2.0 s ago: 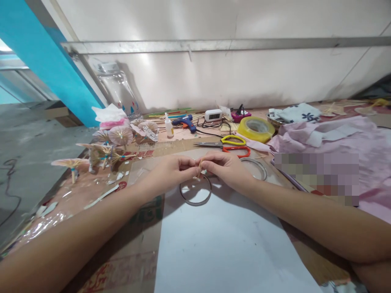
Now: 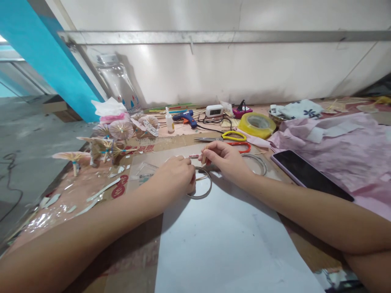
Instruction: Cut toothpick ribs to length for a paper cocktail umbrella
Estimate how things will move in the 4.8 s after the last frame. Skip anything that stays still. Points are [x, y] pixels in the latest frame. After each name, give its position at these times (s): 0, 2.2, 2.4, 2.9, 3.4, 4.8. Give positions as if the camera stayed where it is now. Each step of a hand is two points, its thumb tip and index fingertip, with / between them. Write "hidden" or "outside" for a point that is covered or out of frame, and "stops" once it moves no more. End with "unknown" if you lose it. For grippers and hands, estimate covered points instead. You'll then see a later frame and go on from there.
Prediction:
bunch of toothpicks: [203, 160] hidden hidden [200, 177] [197, 180] hidden
left hand: [188, 179]/[189, 179] [188, 174]/[191, 179] [185, 177]/[184, 184] [182, 179]/[183, 186] [182, 178]/[181, 183] [183, 174]/[180, 177]
right hand: [201, 152]/[204, 154] [180, 160]/[181, 161] [168, 152]/[169, 155] [210, 170]/[208, 175] [209, 175]/[207, 179] [202, 173]/[200, 176]

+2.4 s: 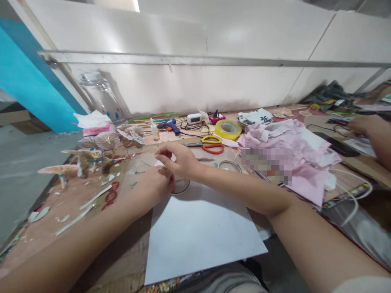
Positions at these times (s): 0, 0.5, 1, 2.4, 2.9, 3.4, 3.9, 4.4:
bunch of toothpicks: hidden [184, 176] [182, 179] hidden [176, 177] [180, 176] [179, 178] [181, 174]
left hand: [171, 177]/[170, 183] [168, 179]/[169, 185] [169, 178]/[168, 183] [169, 175]/[167, 178] [168, 179]/[167, 183] [174, 178]/[173, 182] [165, 182]/[165, 186] [171, 178]/[171, 181]
right hand: [155, 157]/[156, 160] [190, 169]/[189, 173] [190, 173]/[189, 177] [184, 172]/[183, 174] [177, 163]/[178, 167] [181, 168]/[182, 172] [181, 164]/[182, 168] [183, 157]/[185, 162]

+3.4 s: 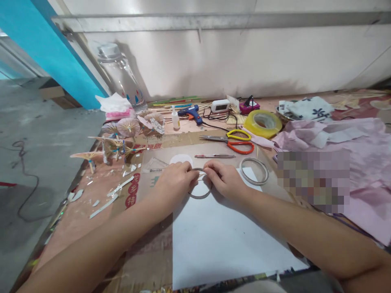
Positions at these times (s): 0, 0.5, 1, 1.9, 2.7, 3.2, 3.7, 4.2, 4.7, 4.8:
bunch of toothpicks: [201, 175] [200, 177] [202, 174] [203, 180] hidden hidden [200, 188] [203, 193] [202, 189] [202, 189]
left hand: [195, 178]/[193, 181] [185, 181]/[185, 184] [191, 177]/[192, 180] [192, 180]/[192, 183] [192, 180]/[193, 183] [191, 182]/[193, 184] [192, 179]/[190, 184] [199, 181]/[204, 182] [197, 182]/[203, 178] [199, 187]/[203, 176]
right hand: [204, 169]/[204, 173] [205, 165]/[205, 169] [209, 158]/[209, 163] [206, 162]/[206, 168] [201, 181]/[201, 189] [203, 178]/[202, 184] [205, 178]/[203, 184] [202, 181]/[198, 181] [215, 171]/[209, 170] [219, 169]/[213, 165]

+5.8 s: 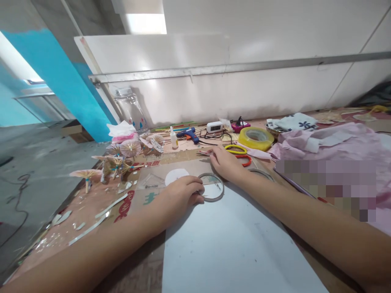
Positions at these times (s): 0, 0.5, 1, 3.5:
thin tape ring: [210, 187] [212, 184] [216, 172] [214, 174]
bunch of toothpicks: [197, 196] [197, 196] [208, 182] [206, 177]
pink pen: [208, 153] [208, 172] [217, 159] [225, 164]
clear triangle ruler: [151, 182] [151, 182] [151, 182] [188, 206]
left hand: [204, 198]/[205, 193] [186, 202]/[188, 181] [199, 182]/[196, 184] [178, 218]/[184, 211]
right hand: [211, 155]/[206, 153] [211, 173]/[210, 171] [218, 165]/[216, 164] unknown

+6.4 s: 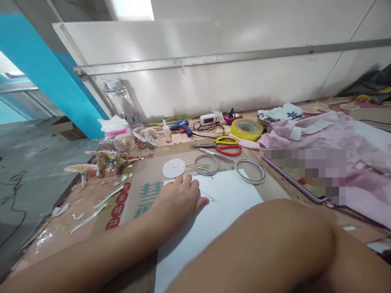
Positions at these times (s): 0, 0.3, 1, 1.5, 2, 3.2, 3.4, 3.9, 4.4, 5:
pink pen: [217, 155] [218, 154] [221, 149] [224, 143] [224, 142] [216, 153] [221, 151] [214, 160] [207, 168] [209, 167]
clear triangle ruler: [202, 196] [196, 194] [196, 194] [196, 194] [196, 194] [205, 198] [212, 208] [202, 201] [200, 197] [200, 202]
left hand: [203, 197]/[194, 193] [184, 176]/[182, 182] [193, 166]/[189, 170] [190, 166]/[188, 169] [174, 166]/[173, 170] [197, 201]/[198, 201] [199, 208]/[201, 208] [192, 191]/[194, 197] [198, 189]/[195, 190] [186, 221]/[198, 215]

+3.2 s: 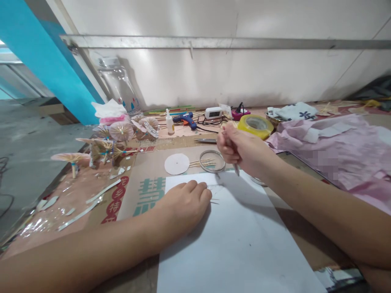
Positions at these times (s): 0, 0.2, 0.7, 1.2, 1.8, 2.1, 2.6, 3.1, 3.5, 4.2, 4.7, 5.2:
pink pen: [232, 151] [238, 151] [233, 162] [216, 167] [217, 166] [216, 168] [231, 171] [226, 177] [223, 178] [223, 180] stops
clear triangle ruler: [211, 199] [220, 210] [209, 203] [207, 198] [209, 205] [211, 197] [212, 194] [209, 195] [207, 193] [203, 191] stops
single toothpick: [213, 186] [213, 186] [213, 186] [213, 186] [213, 186] [213, 186] [202, 182] [201, 183] stops
left hand: [202, 201]/[202, 201] [204, 209]/[206, 209] [198, 190]/[199, 196] [203, 189]/[200, 189] [192, 224]/[204, 217] [198, 216]/[210, 205] [198, 214]/[209, 204] [192, 214]/[203, 201] [196, 218]/[206, 204] [194, 213]/[204, 203] stops
right hand: [222, 119]/[226, 142] [230, 116]/[244, 143] [242, 142]/[212, 147] [213, 194]/[215, 196] [217, 183]/[214, 186] [214, 182]/[210, 184] [221, 174]/[213, 172] [215, 182]/[208, 184] [213, 186]/[206, 186] stops

